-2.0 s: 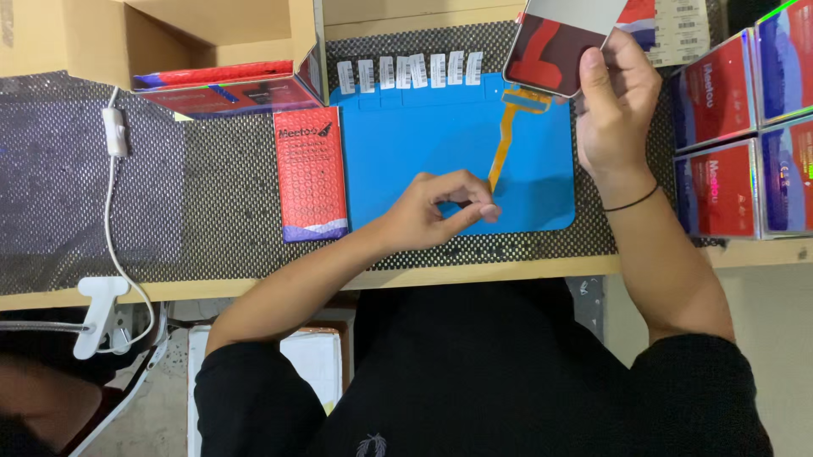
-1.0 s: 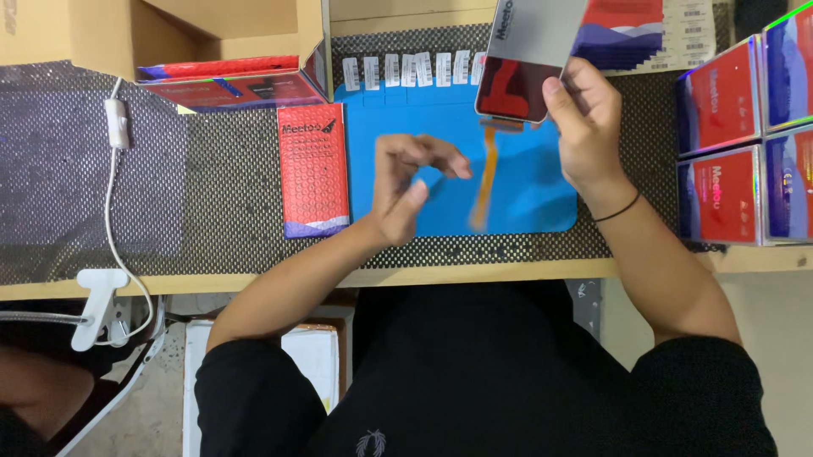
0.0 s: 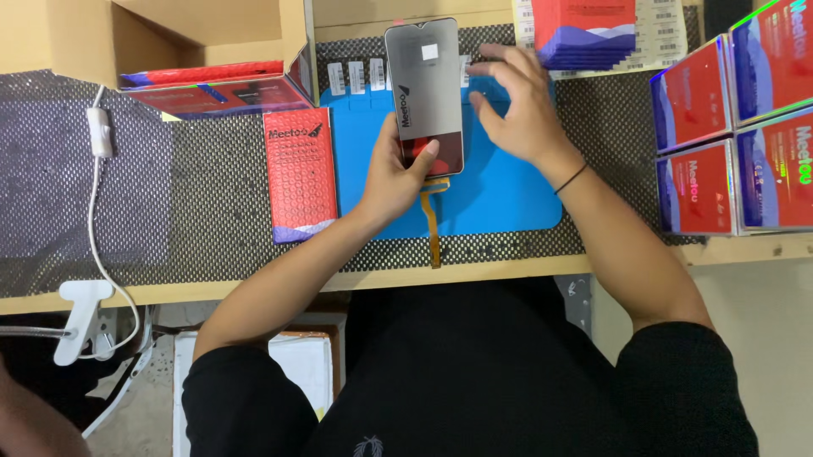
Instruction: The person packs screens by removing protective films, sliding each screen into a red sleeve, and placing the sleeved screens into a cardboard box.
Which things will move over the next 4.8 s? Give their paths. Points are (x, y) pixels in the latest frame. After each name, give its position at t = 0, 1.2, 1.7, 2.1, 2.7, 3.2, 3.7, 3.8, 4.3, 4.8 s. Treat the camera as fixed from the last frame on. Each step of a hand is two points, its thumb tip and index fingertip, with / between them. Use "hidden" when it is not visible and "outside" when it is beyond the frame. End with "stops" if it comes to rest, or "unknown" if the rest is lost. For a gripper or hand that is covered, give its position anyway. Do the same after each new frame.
phone screen with orange flex cable: (426, 99) (433, 105) (445, 113) (448, 116) (453, 117) (462, 123) (480, 128) (485, 127) (492, 108) (536, 70)
red Meetoo bubble sleeve: (301, 175) (301, 175) (301, 175) (301, 175) (301, 175) (301, 175) (301, 175) (301, 175) (304, 172) (399, 141)
small white barcode sticker: (465, 71) (478, 117) (459, 124) (455, 118) (462, 118) (468, 123) (486, 128) (485, 124) (503, 104) (552, 72)
left hand: (437, 142)/(426, 109) (444, 149)/(430, 109) (457, 158)/(448, 136) (460, 161)/(449, 141) (464, 164)/(450, 129) (466, 169)/(460, 145) (465, 171)/(455, 164) (454, 158)/(445, 152) (359, 144)/(281, 137) (441, 175)/(409, 109)
right hand: (473, 93)/(469, 74) (471, 121)/(482, 113) (455, 128)/(470, 119) (460, 117)/(472, 107) (462, 110)/(495, 88) (460, 110)/(483, 99) (475, 133)/(476, 99) (491, 101)/(483, 81) (518, 85)/(547, 36) (575, 56)/(619, 16)

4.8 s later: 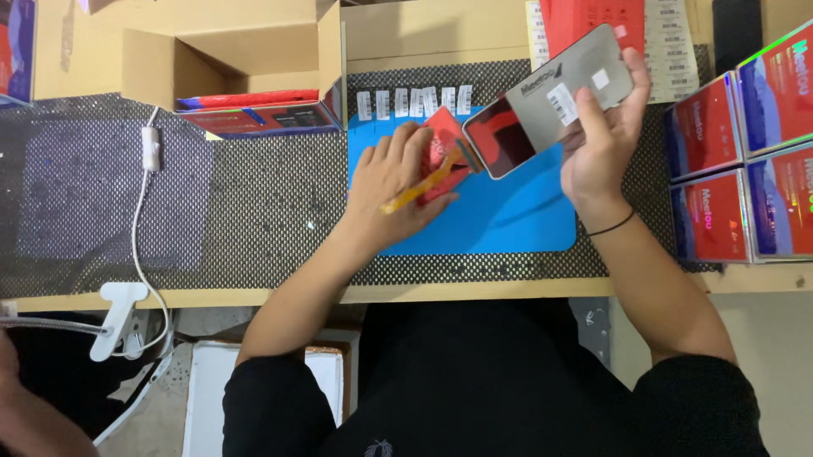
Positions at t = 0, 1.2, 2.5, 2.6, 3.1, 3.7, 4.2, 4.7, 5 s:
phone screen with orange flex cable: (549, 102) (487, 117) hidden hidden hidden hidden hidden hidden hidden
red Meetoo bubble sleeve: (419, 163) (421, 156) (243, 105) (219, 82) (237, 93) stops
left hand: (457, 196)/(429, 134) (463, 182)/(441, 130) (202, 129)/(208, 101) (199, 99)/(193, 76) (234, 93)/(252, 90) (251, 75)/(256, 88) (358, 119)/(358, 112) (459, 179)/(451, 174) (455, 173)/(445, 172)
right hand: (586, 89)/(626, 55) (497, 147)/(516, 108) (504, 146)/(508, 118) (506, 146)/(509, 118) (499, 150)/(498, 128) (497, 146)/(494, 128) (529, 113)/(530, 103) (563, 95)/(601, 40) (574, 94)/(581, 53)

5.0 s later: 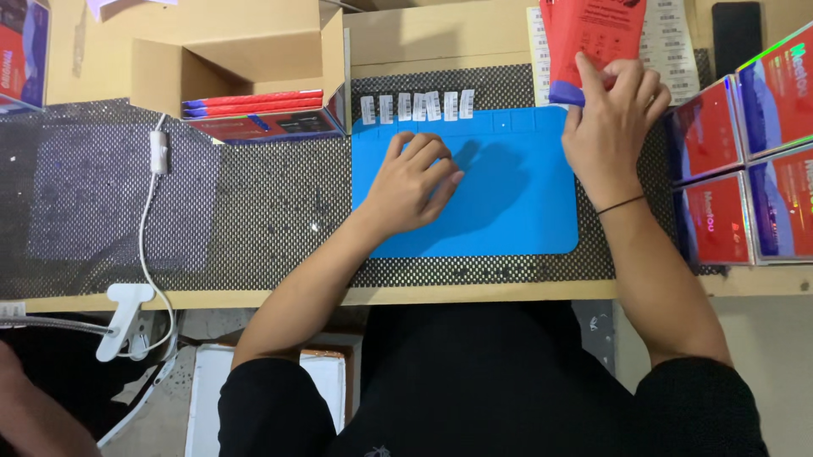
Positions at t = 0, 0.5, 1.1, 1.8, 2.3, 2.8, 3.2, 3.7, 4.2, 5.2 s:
red Meetoo bubble sleeve: (597, 36) (589, 38) (454, 115) (460, 157) (442, 161) (448, 169) (428, 168) (367, 195) (335, 196) (336, 194)
phone screen with orange flex cable: hidden hidden hidden hidden hidden hidden (548, 104) (552, 107) (541, 115) (497, 142)
left hand: (460, 174)/(450, 172) (456, 169)/(456, 163) (428, 141)/(429, 115) (447, 162)/(446, 115) (465, 200)/(447, 114) (461, 205)/(467, 129) (459, 212)/(441, 134) (415, 201)/(352, 188) (387, 187)/(323, 180) (468, 166)/(481, 150)
right hand: (576, 96)/(583, 56) (581, 87)/(562, 57) (475, 173)/(442, 162) (523, 142)/(523, 122) (517, 137)/(502, 133) (495, 160)/(484, 158) (621, 72)/(595, 84) (629, 71)/(610, 55) (619, 74)/(608, 106) (531, 129)/(517, 113)

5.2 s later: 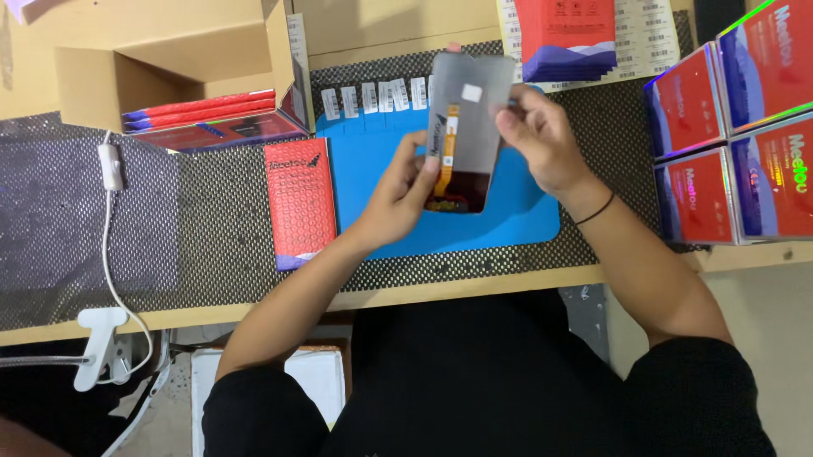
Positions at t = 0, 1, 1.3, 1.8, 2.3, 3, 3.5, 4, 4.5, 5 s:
phone screen with orange flex cable: (465, 133) (455, 79) (455, 81) (454, 86) (448, 91) (445, 90) (451, 87) (461, 74) (515, 58) (513, 52)
left hand: (434, 163)/(448, 144) (438, 171)/(451, 162) (442, 175)/(457, 175) (429, 170)/(456, 189) (442, 176)/(455, 183) (455, 174)/(448, 157) (427, 166)/(450, 160) (458, 189)/(466, 161) (476, 214)/(471, 167) (482, 242)/(490, 229)
right hand: (501, 116)/(485, 98) (480, 145)/(473, 118) (482, 144)/(473, 117) (475, 147)/(470, 128) (468, 150)/(464, 133) (465, 154)/(459, 123) (472, 151)/(465, 120) (489, 125)/(478, 118) (540, 85)/(527, 60) (534, 87)/(524, 55)

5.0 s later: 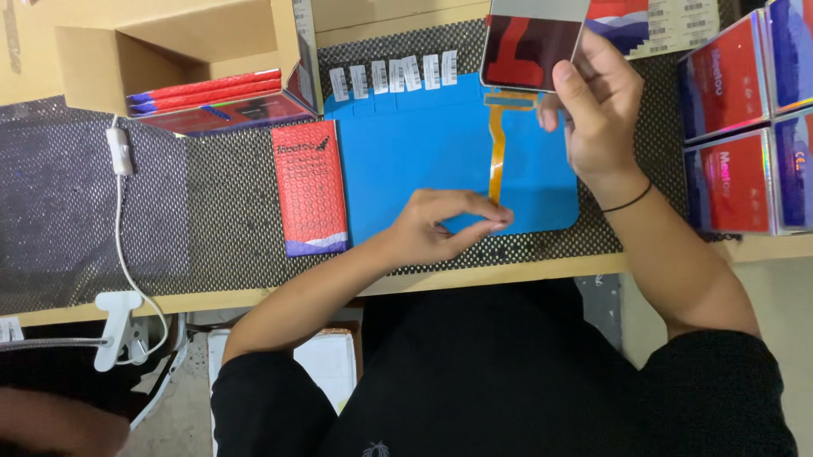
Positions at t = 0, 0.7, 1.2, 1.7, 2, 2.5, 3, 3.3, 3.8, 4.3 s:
phone screen with orange flex cable: (536, 25) (485, 44) (467, 56) (432, 99) (443, 141) (445, 149) (433, 150) (407, 134) (447, 91) (499, 121)
clear printed protective film: hidden hidden hidden hidden hidden hidden hidden (407, 134) (447, 91) (499, 122)
left hand: (497, 233)/(506, 219) (477, 203)/(481, 189) (471, 191)/(474, 182) (456, 171)/(475, 176) (459, 183)/(457, 171) (446, 169)/(451, 160) (421, 173)/(427, 156) (347, 136)/(361, 117) (376, 109)/(367, 98) (480, 188)/(462, 170)
right hand: (558, 65)/(548, 28) (514, 98)/(500, 69) (498, 111)/(485, 88) (494, 136)/(465, 117) (492, 159)/(455, 160) (489, 149)/(456, 170) (491, 151)/(462, 161) (466, 165)/(472, 100) (503, 96)/(505, 90) (563, 52)/(567, 51)

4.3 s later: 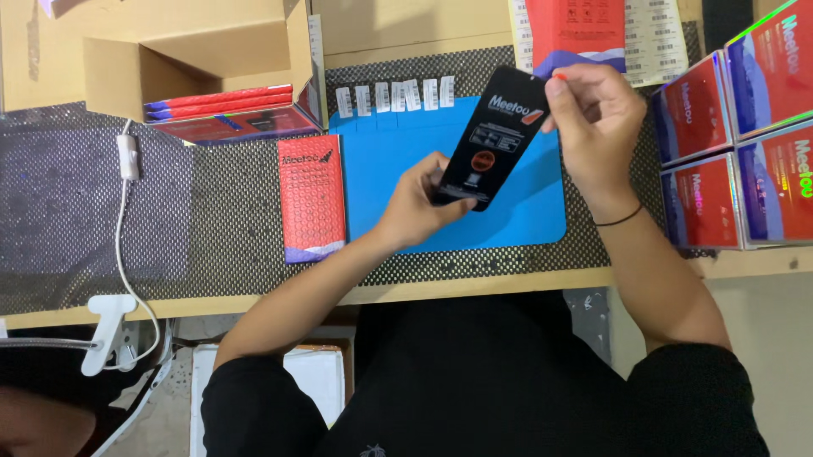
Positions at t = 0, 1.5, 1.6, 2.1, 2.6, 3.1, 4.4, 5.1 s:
phone screen with orange flex cable: (493, 140) (439, 96) (441, 93) (439, 90) (452, 104) (450, 97) (426, 83) (437, 81)
clear printed protective film: (493, 140) (480, 129) (484, 129) (510, 137) (511, 147) (507, 144) (486, 131) (434, 191)
left hand: (474, 201)/(458, 183) (450, 166)/(432, 137) (450, 167)/(432, 135) (454, 176)/(436, 125) (453, 186)/(439, 139) (453, 184)/(438, 128) (445, 166)/(419, 107) (440, 165)/(416, 102)
right hand: (550, 80)/(553, 80) (554, 112)/(551, 114) (564, 108)/(560, 107) (606, 92)/(600, 89) (591, 102)/(590, 98) (586, 104)/(585, 98) (575, 110)/(569, 111) (447, 258)/(439, 254)

